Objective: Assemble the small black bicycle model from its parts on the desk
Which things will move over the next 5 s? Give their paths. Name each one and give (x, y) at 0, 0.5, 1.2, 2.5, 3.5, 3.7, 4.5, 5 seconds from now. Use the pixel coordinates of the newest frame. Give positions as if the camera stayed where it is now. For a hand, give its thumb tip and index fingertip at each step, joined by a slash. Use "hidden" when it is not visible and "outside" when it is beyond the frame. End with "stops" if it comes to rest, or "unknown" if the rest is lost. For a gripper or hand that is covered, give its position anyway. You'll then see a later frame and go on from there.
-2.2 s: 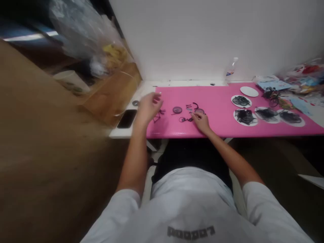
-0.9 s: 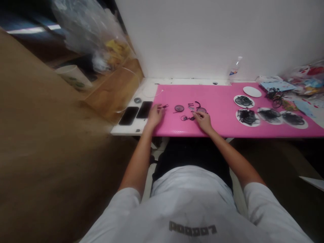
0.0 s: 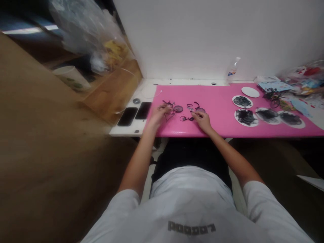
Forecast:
black model bicycle frame: (169, 111) (181, 113) (185, 111) (184, 115) (185, 113) (186, 113) (186, 116) (185, 116)
left hand: (171, 106)/(168, 105) (183, 110)/(181, 107) (188, 114)/(187, 109) (188, 116)/(189, 114) (188, 114)/(187, 111) (188, 114)/(188, 111) (187, 113)/(188, 113) (185, 114)/(188, 114)
right hand: (191, 113)/(191, 113) (193, 111)/(195, 114) (196, 107)/(195, 114) (193, 109)/(194, 116) (195, 109)/(194, 114) (195, 110)/(197, 116) (190, 118)/(198, 118) (190, 120)/(196, 118)

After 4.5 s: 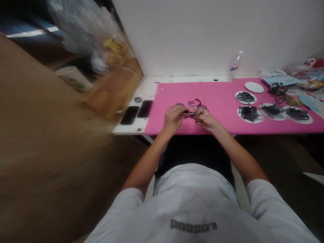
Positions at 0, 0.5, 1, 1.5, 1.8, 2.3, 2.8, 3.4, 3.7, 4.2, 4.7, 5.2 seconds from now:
black model bicycle frame: (187, 113) (187, 114) (187, 114) (186, 113) (186, 111) (190, 116) (190, 113) (191, 116) (190, 117) (193, 116) (194, 115) (182, 107)
left hand: (188, 111)/(189, 111) (186, 111)/(189, 112) (186, 112)/(189, 112) (186, 111)/(189, 110) (189, 112)/(188, 104) (191, 117)/(189, 106) (191, 117)/(190, 108) (190, 110)/(192, 109) (189, 113)/(189, 109) (188, 113)/(188, 112) (190, 115)/(188, 115) (183, 108)/(183, 109)
right hand: (192, 116)/(199, 116) (191, 117)/(197, 115) (191, 119)/(197, 115) (191, 115)/(198, 114) (194, 108)/(198, 113) (194, 107)/(199, 111) (196, 106)/(198, 112) (194, 119)/(196, 119) (196, 116)/(197, 115) (199, 107)/(198, 109) (199, 104)/(199, 106) (210, 103)/(211, 99)

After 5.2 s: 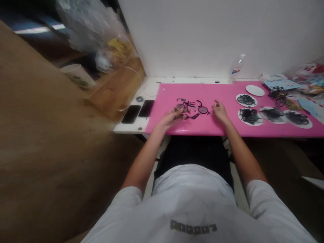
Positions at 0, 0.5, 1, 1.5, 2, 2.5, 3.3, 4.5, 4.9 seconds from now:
black model bicycle frame: (184, 107) (177, 108) (177, 110) (178, 111) (179, 111) (179, 111) (179, 112) (180, 107) (182, 108)
black spoked model wheel: (202, 109) (202, 109) (202, 110) (203, 112) (204, 112) (204, 109) (205, 107) (198, 106) (196, 109)
left hand: (185, 109)/(184, 109) (182, 111)/(177, 110) (184, 113)/(181, 109) (185, 114)/(182, 110) (185, 115)/(183, 111) (185, 115)/(183, 111) (185, 115)/(183, 111) (187, 111)/(184, 107) (189, 112)/(186, 108)
right hand: (211, 104)/(212, 100) (210, 110)/(207, 109) (202, 114)/(203, 108) (202, 115)/(203, 111) (203, 115)/(202, 109) (205, 113)/(201, 109) (208, 108)/(206, 106) (201, 107)/(202, 104) (198, 109)/(199, 105)

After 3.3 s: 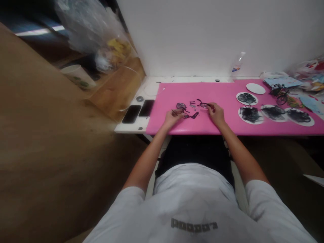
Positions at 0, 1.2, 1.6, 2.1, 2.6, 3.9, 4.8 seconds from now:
black spoked model wheel: (205, 105) (198, 105) (195, 107) (194, 108) (193, 108) (194, 107) (191, 106)
right hand: (208, 107)/(206, 105) (201, 106)/(202, 103) (198, 108)/(199, 104) (197, 109)/(197, 104) (197, 109)/(197, 105) (197, 108)/(198, 107) (206, 114)/(204, 114)

